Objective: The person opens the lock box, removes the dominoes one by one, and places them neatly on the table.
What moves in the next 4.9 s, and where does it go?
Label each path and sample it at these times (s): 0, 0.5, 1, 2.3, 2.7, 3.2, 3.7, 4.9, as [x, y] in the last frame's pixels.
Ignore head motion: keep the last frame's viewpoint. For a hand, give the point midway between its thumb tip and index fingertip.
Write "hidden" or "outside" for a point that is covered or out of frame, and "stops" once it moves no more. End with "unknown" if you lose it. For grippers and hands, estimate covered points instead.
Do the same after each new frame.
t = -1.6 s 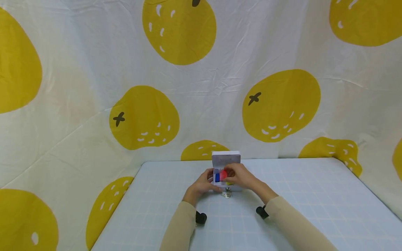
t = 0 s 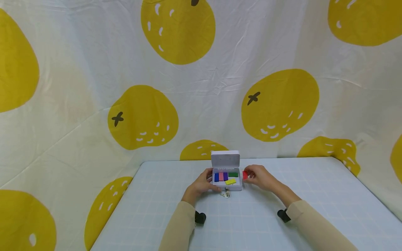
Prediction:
right hand: [244, 178] [247, 182] [247, 182] [250, 181] [246, 179] [235, 178] [223, 177] [215, 179]

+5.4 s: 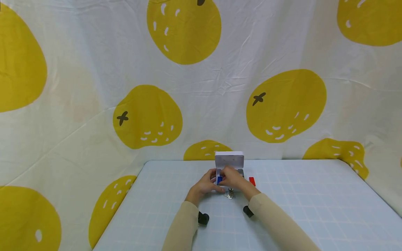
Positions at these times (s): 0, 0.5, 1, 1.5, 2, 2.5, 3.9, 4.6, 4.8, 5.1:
blue domino: [219, 180] [219, 180] [221, 179] [225, 178] [233, 178] [243, 178] [261, 180] stops
right hand: [219, 183] [218, 183] [219, 182] [223, 181] [232, 180] [241, 180] [261, 184] stops

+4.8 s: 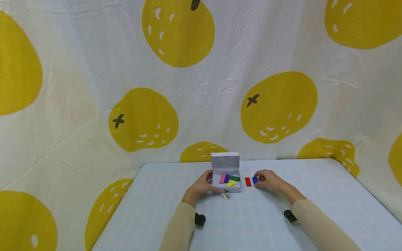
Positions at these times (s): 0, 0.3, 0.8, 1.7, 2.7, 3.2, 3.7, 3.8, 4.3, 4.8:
right hand: [255, 183] [254, 183] [256, 184] [245, 180] [223, 180] [221, 181] [218, 183] stops

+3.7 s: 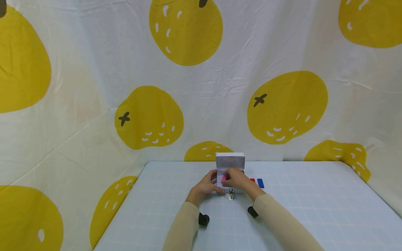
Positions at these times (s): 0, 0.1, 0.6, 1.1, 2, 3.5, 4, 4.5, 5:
pink domino: [224, 178] [224, 179] [223, 179] [223, 179] [228, 179] [246, 178] [252, 177] [258, 178] [263, 180]
right hand: [223, 183] [222, 183] [220, 184] [220, 183] [226, 181] [244, 181] [250, 180] [257, 182] [262, 184]

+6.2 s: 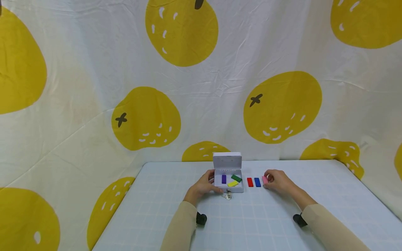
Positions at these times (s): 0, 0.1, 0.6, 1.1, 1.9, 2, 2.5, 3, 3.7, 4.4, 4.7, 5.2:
right hand: [264, 184] [264, 183] [264, 184] [264, 184] [264, 183] [265, 183] [264, 182] [254, 182] [236, 181] [225, 179] stops

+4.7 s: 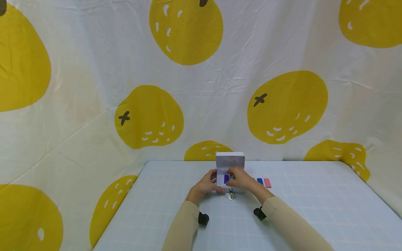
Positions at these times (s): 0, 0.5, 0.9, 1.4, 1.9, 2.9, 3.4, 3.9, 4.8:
purple domino: [227, 179] [226, 179] [227, 179] [225, 179] [225, 179] [229, 176] [235, 176] [241, 177] [250, 177]
right hand: [226, 181] [225, 181] [225, 183] [223, 182] [222, 183] [227, 180] [234, 180] [240, 180] [249, 180]

